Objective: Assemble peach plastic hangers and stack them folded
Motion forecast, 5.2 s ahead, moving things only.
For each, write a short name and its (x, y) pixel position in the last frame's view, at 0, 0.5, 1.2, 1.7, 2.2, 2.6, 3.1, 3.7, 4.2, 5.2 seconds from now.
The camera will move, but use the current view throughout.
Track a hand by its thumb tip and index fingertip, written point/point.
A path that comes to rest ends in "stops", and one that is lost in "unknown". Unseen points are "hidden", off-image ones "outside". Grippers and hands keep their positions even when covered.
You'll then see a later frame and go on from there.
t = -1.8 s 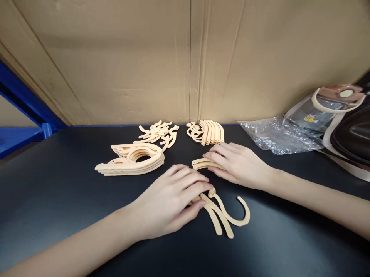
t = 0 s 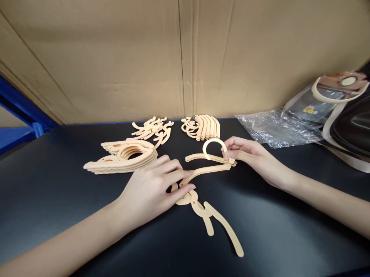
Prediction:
peach plastic hanger hook: (216, 141) (214, 139) (212, 137) (214, 140) (219, 154) (216, 161) (223, 159) stops
peach curved grooved hanger arm: (206, 170) (210, 170) (212, 185) (170, 191) (174, 186) (189, 185) (195, 192) (196, 192) (197, 193) (198, 194)
left hand: (192, 183)/(195, 174) (184, 169)/(189, 163) (182, 167)/(186, 169) (182, 157)/(184, 172) (183, 172)/(188, 179) (190, 187)/(184, 188) (200, 198)/(196, 190) (199, 196)/(198, 186) (198, 195)/(194, 192) (197, 194)/(194, 192)
right hand: (224, 152)/(225, 155) (222, 152)/(223, 150) (221, 158)/(215, 152) (220, 164)/(217, 160) (216, 183)/(210, 169) (216, 187)/(211, 185) (221, 179)/(215, 166) (221, 177)/(215, 167) (219, 180)/(212, 178) (218, 180)/(214, 180)

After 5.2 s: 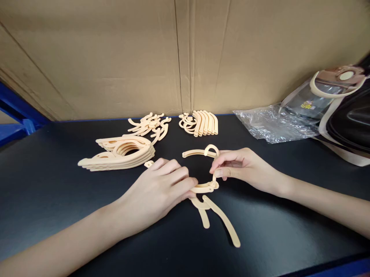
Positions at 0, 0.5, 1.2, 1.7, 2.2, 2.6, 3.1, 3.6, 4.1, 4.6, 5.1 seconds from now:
peach plastic hanger hook: (217, 154) (219, 149) (224, 142) (202, 123) (182, 155) (187, 138) (178, 128) (174, 137) (183, 144) (187, 147) (188, 150)
peach curved grooved hanger arm: (195, 189) (193, 185) (187, 178) (174, 164) (180, 175) (164, 197) (160, 192) (153, 201) (153, 211) (153, 213) (151, 216)
peach curved grooved hanger arm: (207, 152) (207, 152) (207, 152) (207, 152) (214, 156) (218, 163) (216, 177) (217, 182) (215, 179) (216, 180) (216, 182)
left hand: (194, 189)/(191, 187) (195, 187)/(194, 179) (188, 180)/(190, 172) (178, 168)/(183, 165) (186, 172)/(193, 166) (182, 181)/(193, 156) (183, 165)/(190, 149) (180, 158)/(187, 172) (187, 166)/(197, 173) (189, 174)/(199, 178) (191, 177)/(200, 181)
right hand: (215, 175)/(211, 175) (213, 172)/(210, 173) (215, 167)/(210, 167) (220, 167)/(207, 150) (226, 160)/(206, 153) (227, 159)/(208, 160) (212, 184)/(215, 177) (210, 194)/(224, 182) (209, 186)/(213, 178) (210, 187)/(216, 179) (209, 187)/(221, 182)

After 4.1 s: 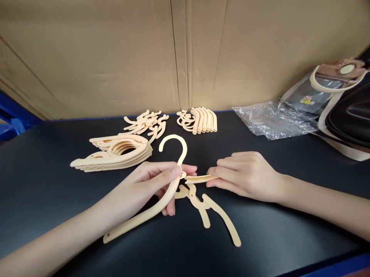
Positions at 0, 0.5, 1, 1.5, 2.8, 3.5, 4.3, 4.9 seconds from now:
peach plastic hanger hook: (182, 142) (186, 145) (187, 148) (188, 147) (208, 164) (220, 138) (213, 146) (210, 152)
peach curved grooved hanger arm: (150, 212) (151, 215) (149, 218) (153, 215) (125, 205) (190, 185) (210, 176) (210, 174)
peach curved grooved hanger arm: (215, 178) (216, 178) (216, 181) (217, 185) (216, 181) (223, 136) (216, 143) (213, 150)
left hand: (185, 165)/(196, 171) (188, 173)/(198, 177) (190, 176)/(199, 180) (193, 180)/(201, 183) (194, 208)/(194, 189) (187, 190)/(186, 183) (181, 175)/(193, 166) (197, 206)/(202, 202)
right hand: (209, 185)/(213, 176) (210, 185)/(215, 177) (209, 186)/(221, 180) (209, 193)/(220, 184) (209, 195)/(217, 167) (222, 152)/(227, 154) (228, 151)/(220, 158) (220, 154)/(218, 162)

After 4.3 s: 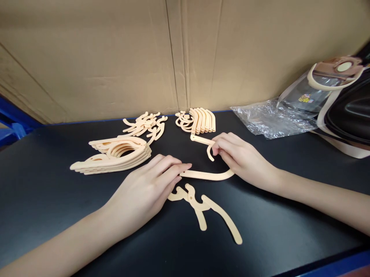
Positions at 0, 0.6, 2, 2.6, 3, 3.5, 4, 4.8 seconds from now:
peach plastic hanger hook: (211, 147) (208, 153) (207, 155) (206, 157) (204, 158) stops
peach curved grooved hanger arm: (214, 144) (211, 150) (210, 151) (208, 150) stops
peach notched hanger extension: (212, 205) (210, 202) (187, 197) (147, 202) (163, 196) (163, 187) (168, 199) (167, 172)
left hand: (179, 176)/(191, 167) (195, 207)/(201, 203) (178, 169)/(183, 170) (175, 158)/(165, 182) (183, 189)/(175, 189) (170, 184)/(167, 180) (174, 191)/(175, 191) (173, 173)/(159, 187)
right hand: (226, 152)/(219, 158) (218, 154)/(216, 163) (214, 161)/(208, 166) (209, 183)/(204, 175) (208, 186)/(213, 183) (213, 189)/(215, 183) stops

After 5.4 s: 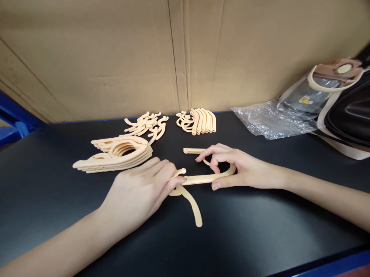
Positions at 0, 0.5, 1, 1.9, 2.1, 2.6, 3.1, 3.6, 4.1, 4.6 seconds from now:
peach plastic hanger hook: (205, 161) (208, 163) (207, 161) (208, 163) (207, 164) (208, 164) (208, 164) (207, 165) (201, 159) (198, 151)
peach curved grooved hanger arm: (209, 178) (211, 181) (209, 181) (208, 183) (208, 185) (208, 184) (207, 184) (207, 185) (215, 192) (213, 192)
peach notched hanger extension: (175, 174) (176, 176) (171, 182) (173, 186) (177, 189) (178, 188) (177, 187) (177, 191) (184, 185) (191, 180)
left hand: (181, 178)/(170, 182) (177, 176)/(166, 192) (186, 188)/(165, 194) (186, 192)/(166, 193) (188, 194)/(169, 196) (189, 195)/(168, 197) (188, 191)/(167, 194) (186, 188)/(166, 192) (175, 202)/(181, 204) (179, 193)/(190, 197)
right hand: (214, 192)/(224, 180) (213, 199)/(230, 183) (209, 196)/(224, 186) (209, 195)/(216, 186) (209, 196)/(218, 188) (208, 194)/(214, 186) (208, 195)/(214, 187) (209, 199)/(222, 191) (212, 189)/(208, 182) (213, 157)/(210, 160)

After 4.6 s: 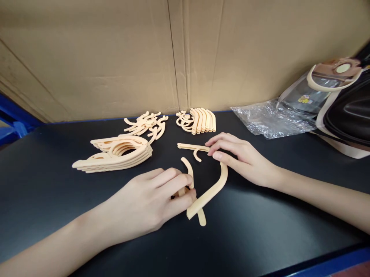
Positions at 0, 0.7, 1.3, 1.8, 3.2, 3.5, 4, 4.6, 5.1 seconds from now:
peach plastic hanger hook: (198, 150) (199, 152) (198, 151) (196, 149) (196, 150) (195, 152) (193, 159) (191, 161) (177, 191)
peach curved grooved hanger arm: (213, 192) (212, 191) (217, 192) (220, 201) (202, 192) (202, 192) (199, 188) (193, 180) (169, 169)
peach curved grooved hanger arm: (203, 148) (203, 150) (202, 149) (203, 149) (202, 148) (199, 150) (193, 158) (193, 159) (185, 185)
peach notched hanger extension: (191, 179) (196, 176) (200, 183) hidden (199, 179) (199, 178) (202, 181) (183, 171) (179, 167)
peach notched hanger extension: (196, 204) (194, 197) (198, 207) hidden (183, 230) (183, 230) (179, 220) (178, 209) (155, 228)
left hand: (179, 192)/(190, 196) (178, 196)/(198, 197) (186, 209)/(204, 202) unknown
right hand: (213, 156)/(209, 159) (211, 161)/(206, 159) (215, 159)/(205, 156) (216, 158)/(204, 155) (217, 160)/(202, 155) (217, 161)/(202, 161) (218, 163)/(211, 172) (213, 168)/(204, 167) (216, 187)/(200, 188)

